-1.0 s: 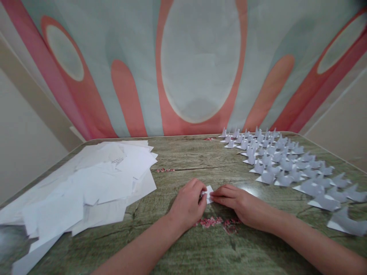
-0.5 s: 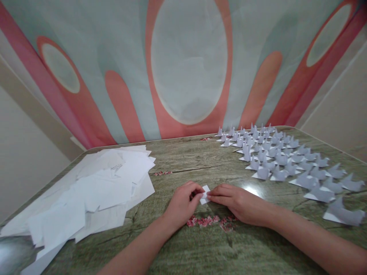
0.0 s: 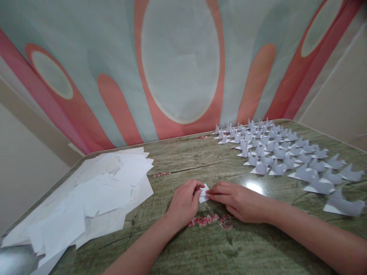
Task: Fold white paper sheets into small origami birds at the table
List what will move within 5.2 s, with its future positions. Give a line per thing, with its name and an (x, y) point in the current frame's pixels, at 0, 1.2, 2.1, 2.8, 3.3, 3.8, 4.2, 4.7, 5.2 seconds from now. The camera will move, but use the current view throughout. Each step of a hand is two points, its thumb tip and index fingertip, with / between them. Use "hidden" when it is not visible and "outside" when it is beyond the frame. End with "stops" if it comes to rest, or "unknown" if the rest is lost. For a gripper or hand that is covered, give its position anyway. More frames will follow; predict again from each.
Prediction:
left hand: (200, 191)/(205, 189) (200, 188)/(203, 190) (201, 192)/(203, 189) (209, 217)/(207, 195) (208, 215)/(204, 193) (208, 214)/(202, 194) (204, 211)/(200, 198) (207, 210)/(207, 191) (207, 210)/(205, 191)

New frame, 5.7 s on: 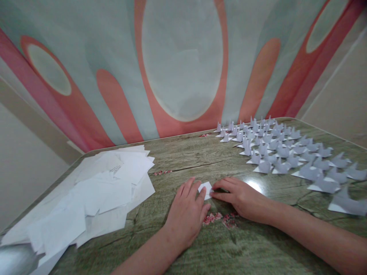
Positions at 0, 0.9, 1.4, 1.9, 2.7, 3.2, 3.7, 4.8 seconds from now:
left hand: (208, 204)/(209, 190) (202, 197)/(198, 189) (204, 200)/(203, 187) (203, 190)/(201, 192) (202, 196)/(204, 191) (204, 198)/(205, 198) (204, 199)/(208, 197) (202, 193)/(206, 196)
right hand: (222, 199)/(209, 196) (223, 201)/(210, 200) (215, 199)/(211, 184) (205, 191)/(205, 193) (209, 191)/(209, 194) (211, 196)/(210, 195) (210, 189)/(210, 190) (215, 190)/(214, 192)

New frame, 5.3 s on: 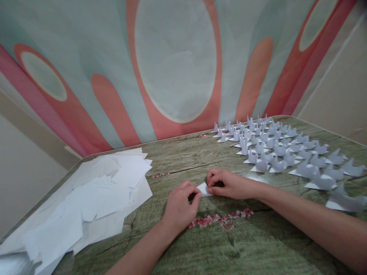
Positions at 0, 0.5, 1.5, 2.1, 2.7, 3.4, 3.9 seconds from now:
left hand: (199, 195)/(202, 198) (201, 195)/(202, 197) (199, 193)/(201, 189) (199, 194)/(202, 190) (198, 193)/(202, 192) (197, 193)/(200, 191) (195, 193)/(196, 191)
right hand: (211, 192)/(212, 195) (208, 195)/(210, 196) (210, 191)/(210, 192) (209, 192)/(210, 192) (209, 191)/(210, 191) (211, 202)/(200, 197) (214, 201)/(208, 200)

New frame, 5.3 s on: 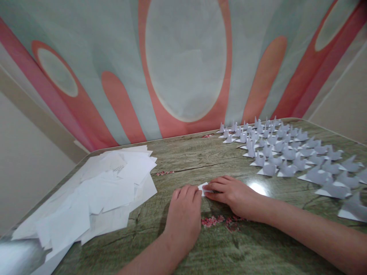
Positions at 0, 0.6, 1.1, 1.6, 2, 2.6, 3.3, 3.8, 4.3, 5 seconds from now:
left hand: (198, 202)/(204, 194) (200, 200)/(203, 188) (201, 202)/(205, 195) (203, 203)/(204, 202) (200, 199)/(202, 198) (198, 196)/(201, 198) (201, 196)/(200, 196) (202, 197)/(201, 196) (202, 198)/(201, 195) (207, 218)/(207, 200)
right hand: (218, 201)/(203, 197) (215, 203)/(203, 203) (212, 205)/(206, 198) (211, 200)/(210, 200) (210, 195)/(208, 196) stops

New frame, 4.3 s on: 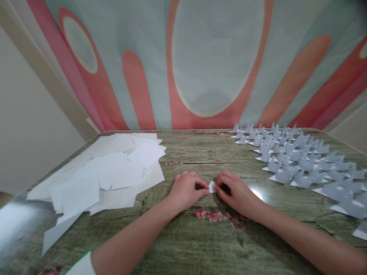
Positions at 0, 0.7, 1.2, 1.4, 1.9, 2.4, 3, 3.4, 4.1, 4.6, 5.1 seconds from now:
small folded white paper: (212, 187) (212, 185) (212, 186) (212, 186) (214, 186) (213, 185) (212, 187) (211, 187) (211, 182) (215, 182) (219, 182)
left hand: (210, 191)/(209, 189) (215, 211)/(216, 195) (220, 218)/(215, 195) (220, 218)/(215, 195) (217, 214)/(217, 194) (219, 217)/(217, 194) (216, 212)/(210, 195) (214, 210)/(209, 194) (210, 207)/(209, 201) (214, 191)/(210, 175) (215, 186)/(214, 183)
right hand: (217, 188)/(219, 191) (217, 188)/(218, 190) (217, 188)/(218, 190) (217, 188)/(218, 189) (217, 187)/(219, 184) (224, 193)/(213, 188) (223, 196)/(216, 190) (222, 194)/(215, 190) (224, 188)/(213, 182) (225, 184)/(214, 177) (222, 185)/(218, 179)

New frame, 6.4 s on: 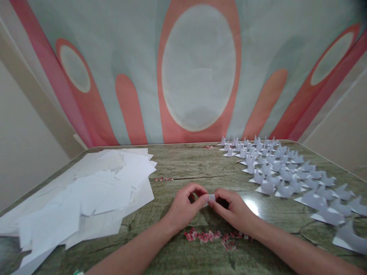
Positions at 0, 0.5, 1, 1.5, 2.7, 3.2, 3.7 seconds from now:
left hand: (208, 197)/(208, 196) (209, 198)/(208, 201) (205, 194)/(204, 196) (206, 195)/(205, 198) (205, 193)/(204, 185) (203, 192)/(207, 190) (203, 191)/(206, 188)
right hand: (211, 203)/(215, 209) (212, 201)/(211, 201) (215, 203)/(211, 197) (215, 201)/(211, 201) (215, 195)/(216, 203) (215, 194)/(209, 187) (216, 194)/(209, 187)

